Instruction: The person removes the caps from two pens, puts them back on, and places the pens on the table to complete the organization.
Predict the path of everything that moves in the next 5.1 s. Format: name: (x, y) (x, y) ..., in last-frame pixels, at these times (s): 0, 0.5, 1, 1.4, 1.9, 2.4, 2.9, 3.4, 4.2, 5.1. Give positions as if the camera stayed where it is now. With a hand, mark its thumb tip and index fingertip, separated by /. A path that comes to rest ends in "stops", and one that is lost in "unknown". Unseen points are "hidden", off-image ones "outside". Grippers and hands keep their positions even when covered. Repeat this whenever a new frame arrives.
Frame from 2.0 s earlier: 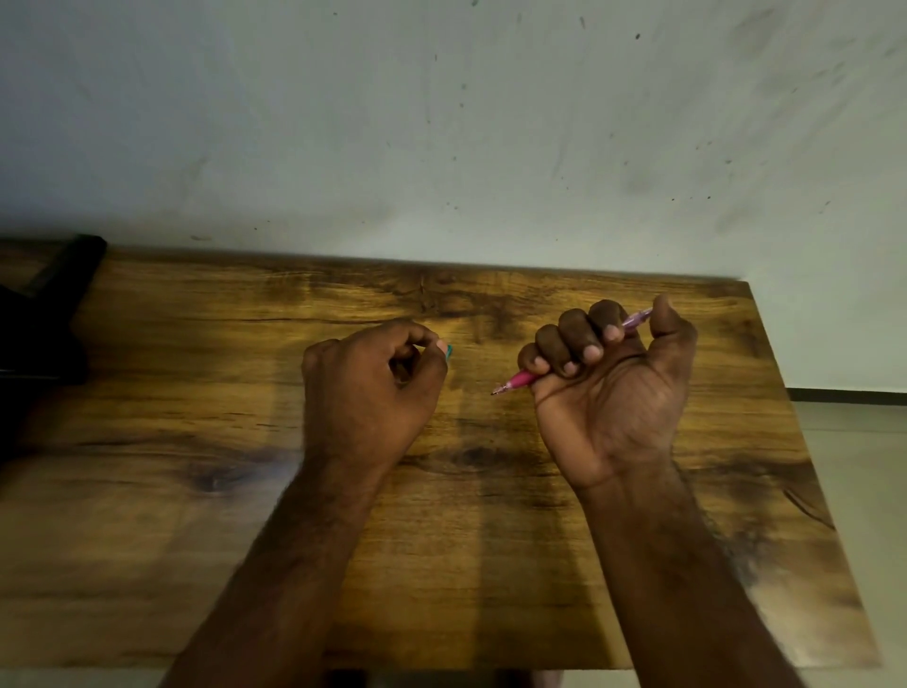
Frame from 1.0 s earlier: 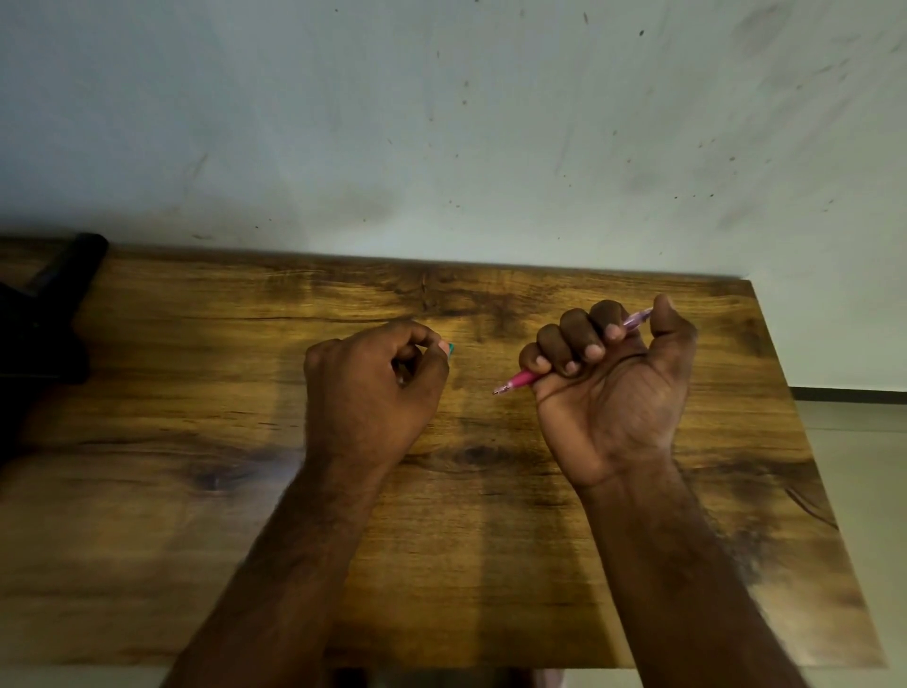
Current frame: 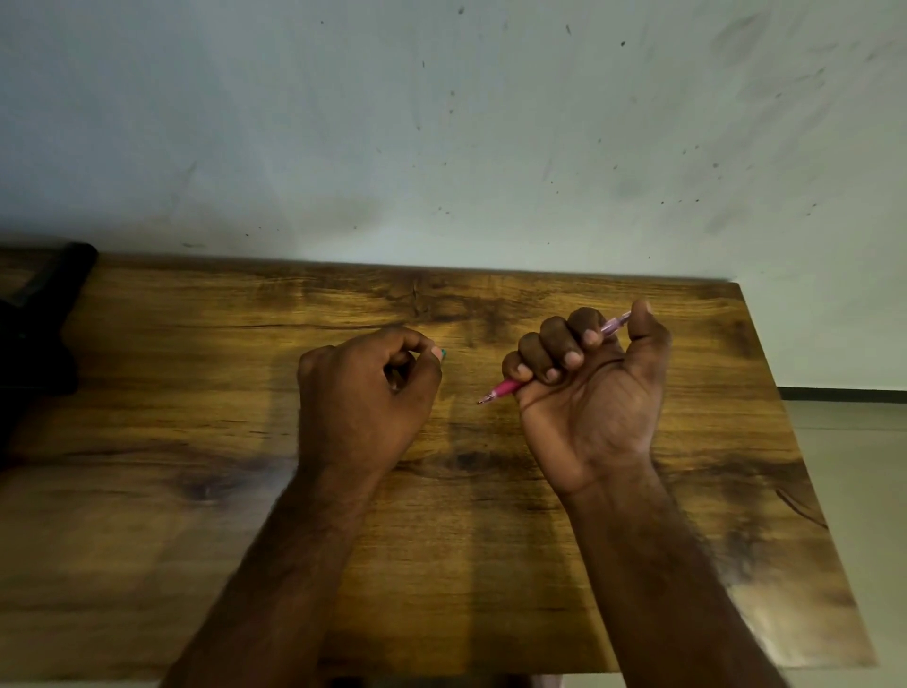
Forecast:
left hand: (443, 346)/(440, 340) (443, 345)/(437, 334) (441, 347)/(427, 314) (441, 348)/(430, 319) (441, 347)/(436, 336) (442, 346)/(440, 344) stops

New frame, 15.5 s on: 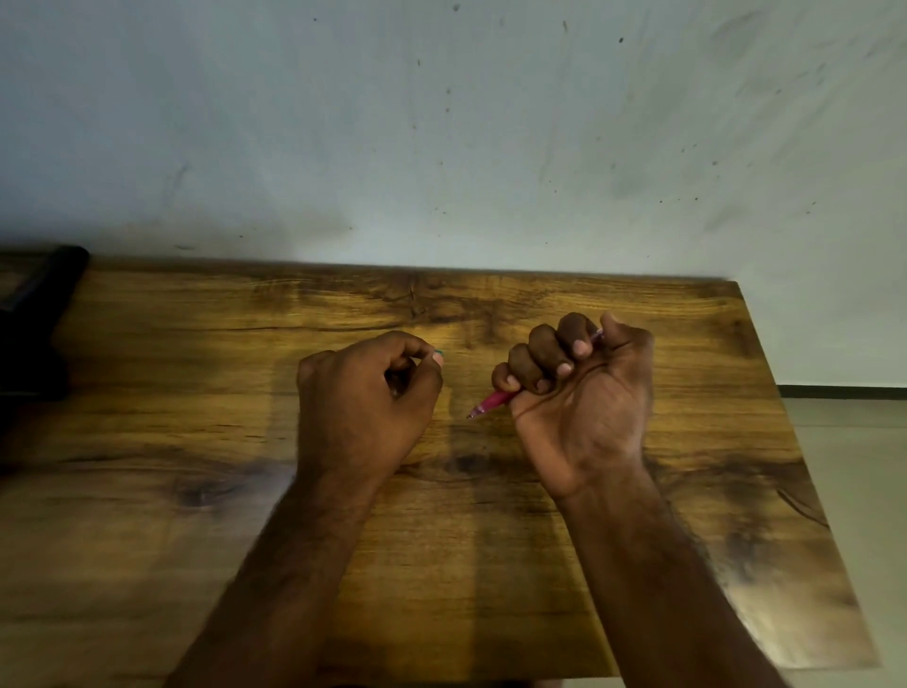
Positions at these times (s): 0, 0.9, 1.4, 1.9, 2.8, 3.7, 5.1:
right hand: (597, 314)/(578, 354) (618, 310)/(594, 350) (614, 303)/(590, 340) (610, 302)/(586, 338) (610, 301)/(585, 338) (610, 301)/(580, 337) (611, 309)/(585, 340)

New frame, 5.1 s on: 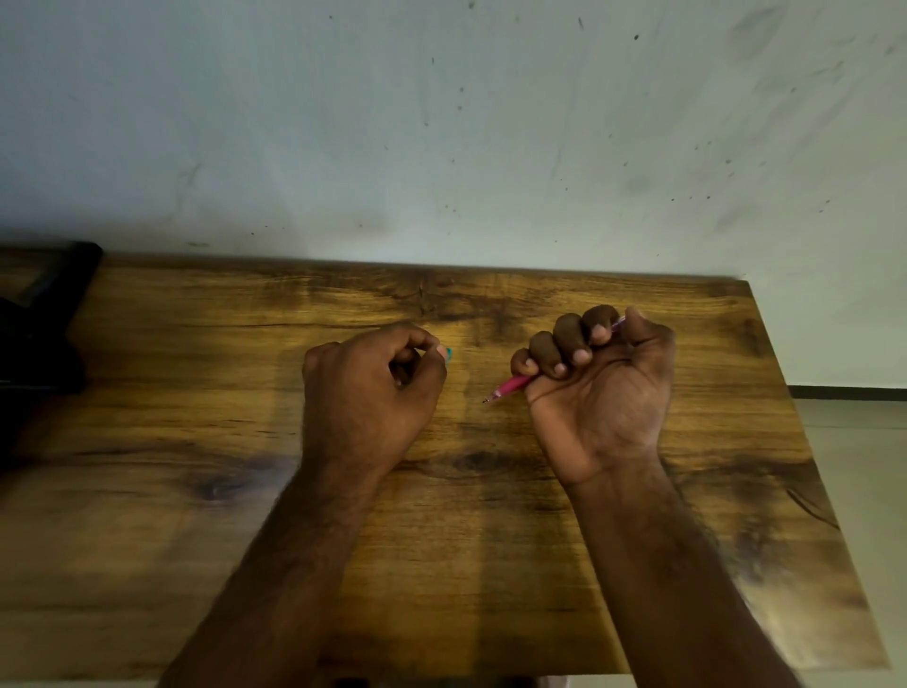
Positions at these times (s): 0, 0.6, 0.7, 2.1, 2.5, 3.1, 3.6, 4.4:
pink pen: (558, 357) (560, 355) (557, 355) (560, 338) (561, 346) stops
left hand: (448, 342)/(443, 339) (427, 349)/(426, 336) (427, 350)/(426, 338) (441, 347)/(443, 341) stops
right hand: (622, 307)/(596, 338) (628, 300)/(599, 329) (627, 299)/(598, 328) (618, 299)/(590, 295) (637, 289)/(589, 325) (626, 292)/(588, 331) (625, 293)/(594, 331) (633, 295)/(596, 330)

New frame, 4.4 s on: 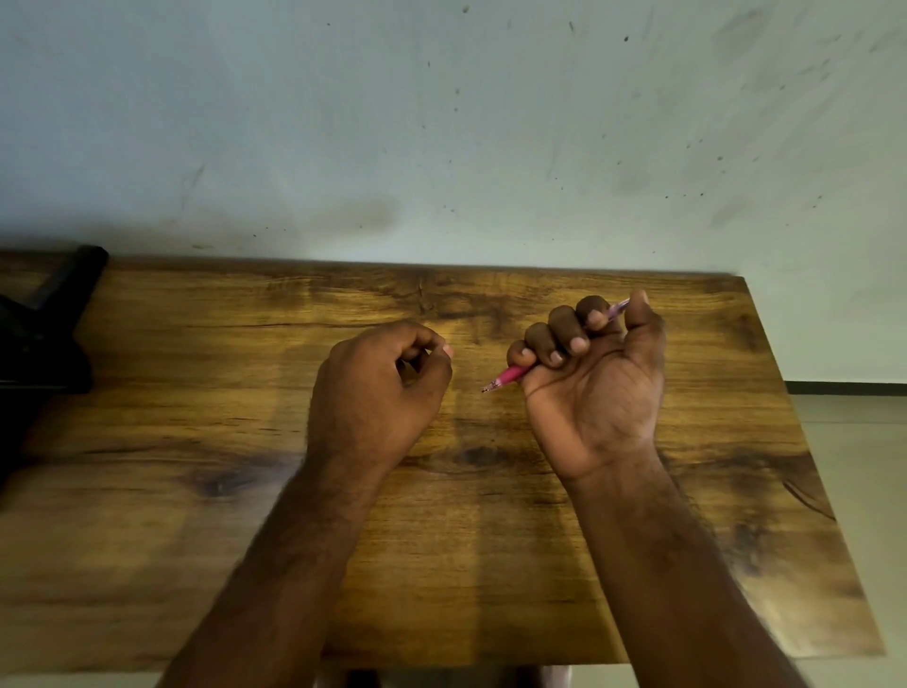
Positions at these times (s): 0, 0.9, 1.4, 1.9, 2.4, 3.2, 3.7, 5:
left hand: (446, 344)/(445, 343) (447, 344)/(446, 341) (445, 343)/(446, 341) (445, 344)/(444, 341) (443, 344)/(445, 342) (455, 372)/(445, 339) (476, 394)/(452, 342) (485, 391)/(456, 349)

